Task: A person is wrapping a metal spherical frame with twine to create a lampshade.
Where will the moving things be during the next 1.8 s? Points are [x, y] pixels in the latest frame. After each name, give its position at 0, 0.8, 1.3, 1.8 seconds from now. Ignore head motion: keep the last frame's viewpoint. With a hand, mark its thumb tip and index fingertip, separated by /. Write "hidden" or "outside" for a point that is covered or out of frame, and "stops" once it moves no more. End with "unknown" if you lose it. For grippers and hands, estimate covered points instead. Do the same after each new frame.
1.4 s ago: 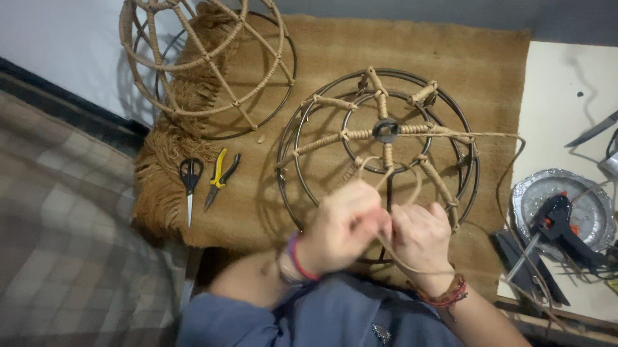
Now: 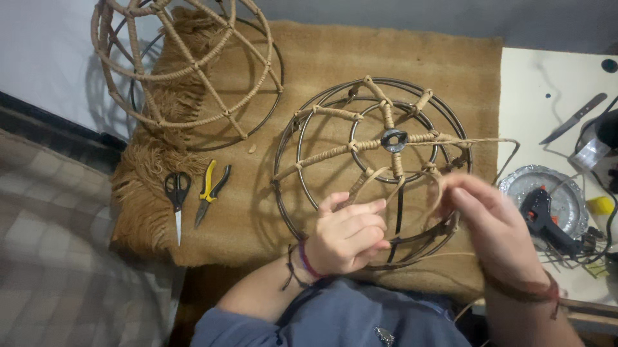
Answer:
jute twine strand: [417, 176] [428, 177] [405, 178] [407, 174]
left hand: [388, 241]/[380, 240] [387, 251]/[384, 244] [382, 254]/[380, 244] [381, 255]/[374, 246]
right hand: [454, 190]/[435, 190] [527, 198]/[514, 172] [438, 172]/[438, 156] [448, 177]/[435, 172]

